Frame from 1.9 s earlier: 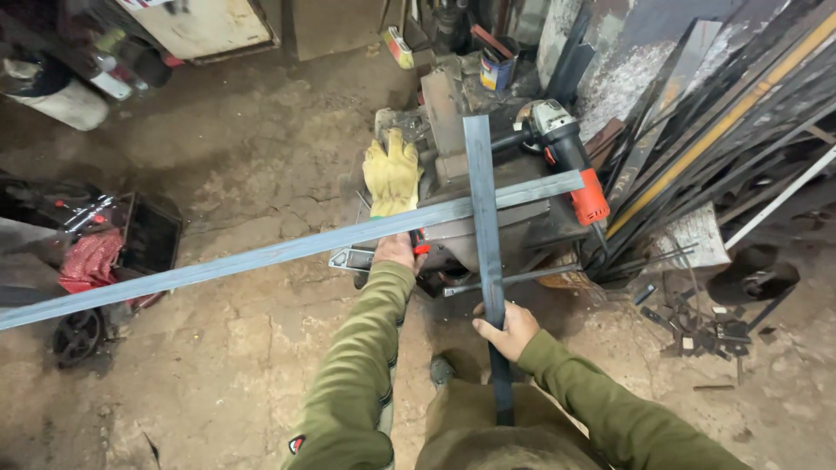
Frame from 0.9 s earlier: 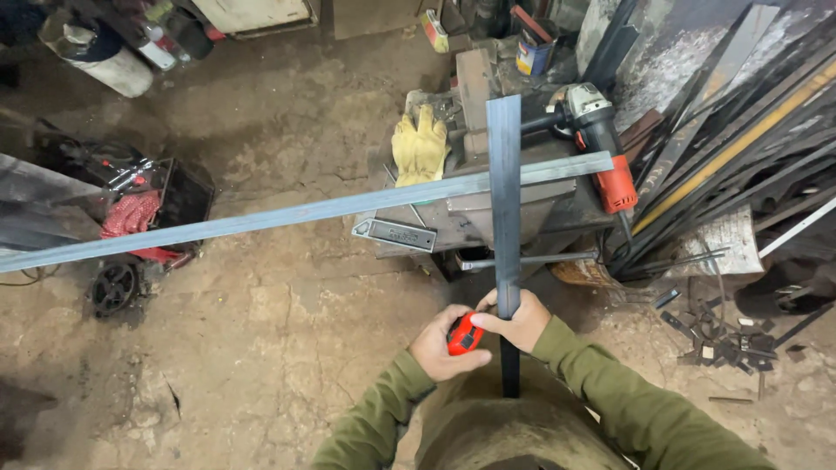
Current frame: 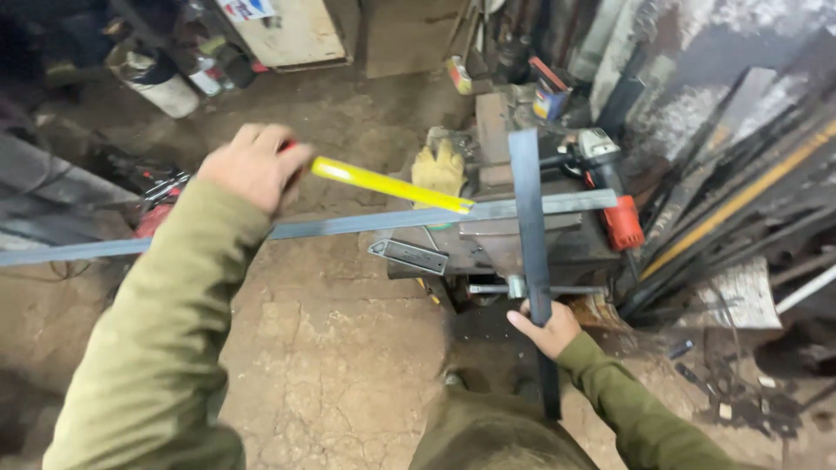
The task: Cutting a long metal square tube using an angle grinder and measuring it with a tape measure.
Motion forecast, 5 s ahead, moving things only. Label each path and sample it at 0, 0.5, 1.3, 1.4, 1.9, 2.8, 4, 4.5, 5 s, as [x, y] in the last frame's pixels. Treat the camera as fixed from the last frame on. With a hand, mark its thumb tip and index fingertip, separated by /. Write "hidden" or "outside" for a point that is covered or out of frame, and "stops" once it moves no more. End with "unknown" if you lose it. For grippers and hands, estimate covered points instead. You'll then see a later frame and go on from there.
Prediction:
red tape measure with yellow blade: [281, 157] [301, 109] [369, 229] [348, 222] [279, 157] [208, 38] outside hidden hidden
short dark metal bar: [537, 272] [537, 296] [580, 255] [595, 253] [630, 246] [601, 265] [552, 291] [572, 291] [562, 294]
left hand: [299, 180]/[310, 159] [308, 138]/[326, 106] [368, 248]/[386, 226] [350, 230]/[368, 208] [289, 168]/[308, 150] [222, 67]/[247, 55] outside unknown
right hand: [513, 319]/[523, 318] [518, 332]/[530, 332] [527, 309]/[534, 302] [537, 308]/[543, 300] [560, 305]/[563, 298] [551, 306]/[552, 304] [524, 324]/[529, 322] [577, 307]/[548, 324] [587, 297]/[552, 339]

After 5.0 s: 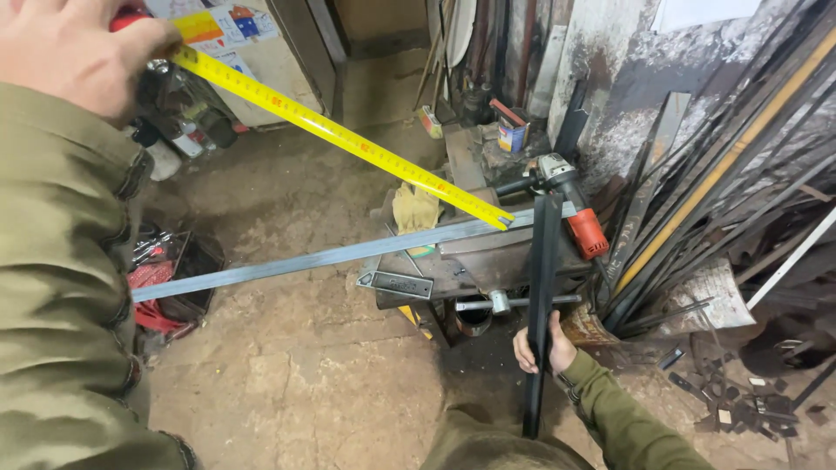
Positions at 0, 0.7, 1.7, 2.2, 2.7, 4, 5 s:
red tape measure with yellow blade: hidden outside outside outside outside outside [287, 67]

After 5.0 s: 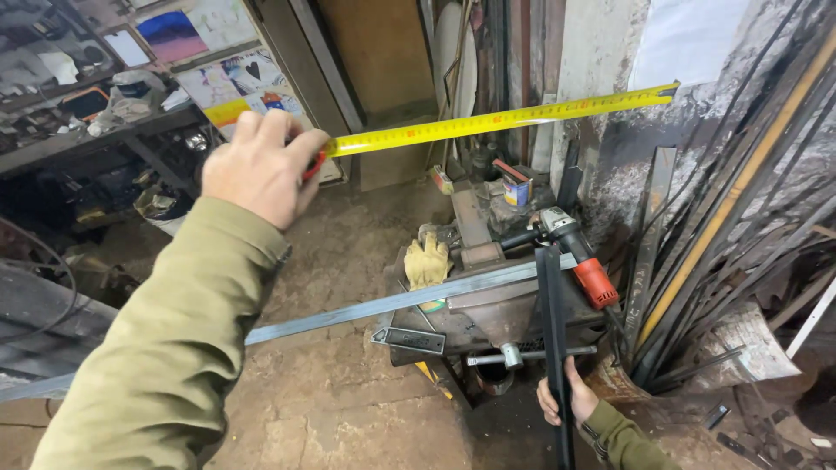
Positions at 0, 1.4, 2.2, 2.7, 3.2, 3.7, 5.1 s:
red tape measure with yellow blade: [306, 157] [309, 159] [255, 94] [258, 99] [261, 105] stops
left hand: [315, 167]/[321, 142] [318, 177]/[321, 145] [263, 115]/[276, 100] [270, 116]/[272, 111] [275, 118]/[276, 116] [270, 122]/[273, 116] [267, 124]/[273, 117]

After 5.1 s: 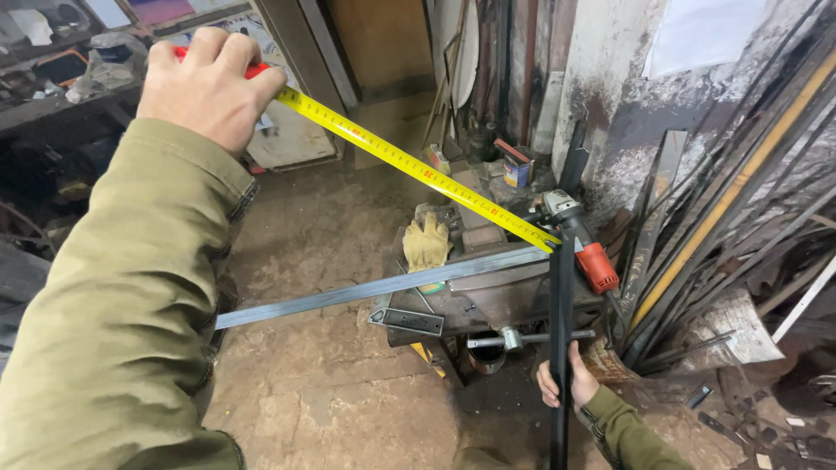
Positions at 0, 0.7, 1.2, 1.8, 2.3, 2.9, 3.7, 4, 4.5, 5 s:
red tape measure with yellow blade: [244, 72] [241, 73] [236, 70] [240, 65] [241, 74] [243, 75] [251, 80] [263, 93] [314, 116] [304, 122]
left hand: [256, 91]/[262, 83] [246, 91]/[252, 86] [247, 87]/[252, 80] [246, 85]/[251, 82] [247, 90]/[255, 87] [249, 92]/[256, 88] [256, 97]/[262, 93] [274, 110]/[282, 100] [324, 136]/[322, 128] [315, 137]/[322, 126]

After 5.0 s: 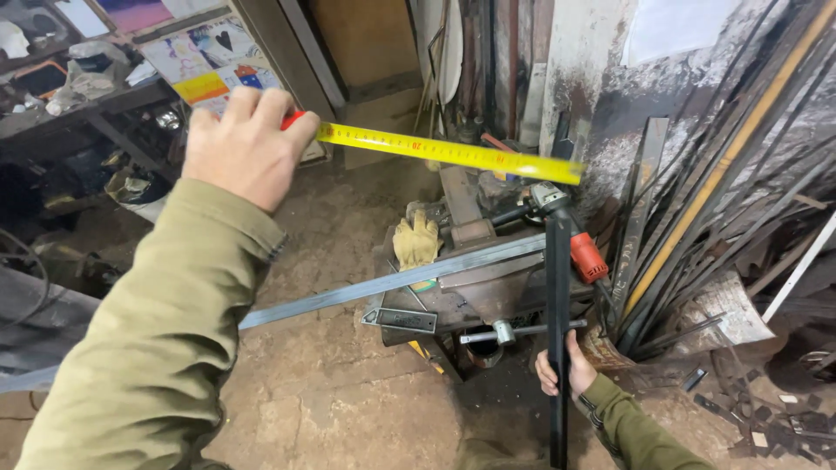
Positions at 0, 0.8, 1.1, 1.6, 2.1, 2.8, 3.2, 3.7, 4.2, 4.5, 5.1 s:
red tape measure with yellow blade: [286, 124] [374, 168] [376, 159] [386, 148] [385, 144] [273, 108] [313, 104] [320, 113] [318, 118] stops
left hand: [298, 139]/[305, 128] [383, 183]/[388, 151] [384, 175]/[392, 140] [392, 166]/[403, 129] [392, 163]/[403, 126] [287, 125]/[304, 110] [317, 127]/[331, 111] [327, 133]/[333, 122] stops

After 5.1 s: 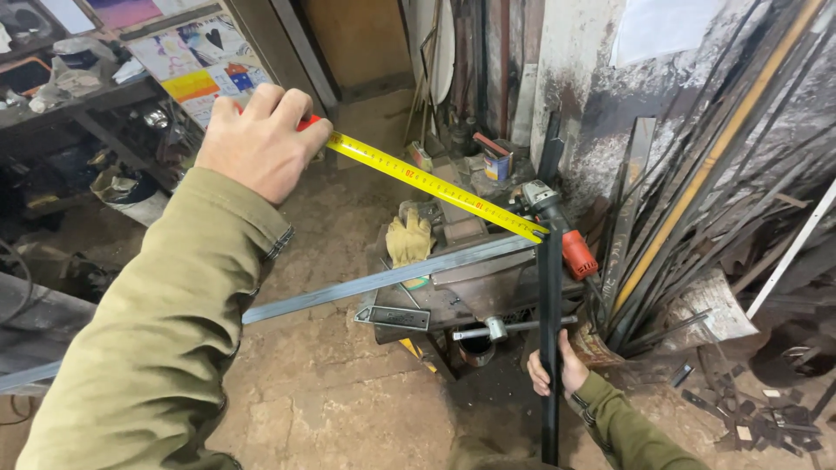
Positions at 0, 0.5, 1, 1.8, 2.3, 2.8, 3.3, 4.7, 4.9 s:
red tape measure with yellow blade: [298, 124] [299, 125] [300, 127] [301, 128] [298, 127] [354, 243] [359, 257] [228, 112] [217, 102]
left hand: [307, 142]/[315, 131] [308, 141]/[316, 130] [309, 145]/[318, 134] [308, 147]/[317, 135] [307, 146]/[315, 135] [365, 258]/[366, 251] [366, 273]/[373, 264] [224, 145]/[243, 130] [213, 138]/[234, 120]
right hand: [569, 332]/[552, 378] [569, 333]/[551, 379] [569, 331]/[552, 378] [570, 331]/[553, 379] [573, 332]/[552, 378] [577, 334]/[519, 344] [576, 337]/[532, 345] [575, 335]/[544, 379] [571, 335]/[541, 380]

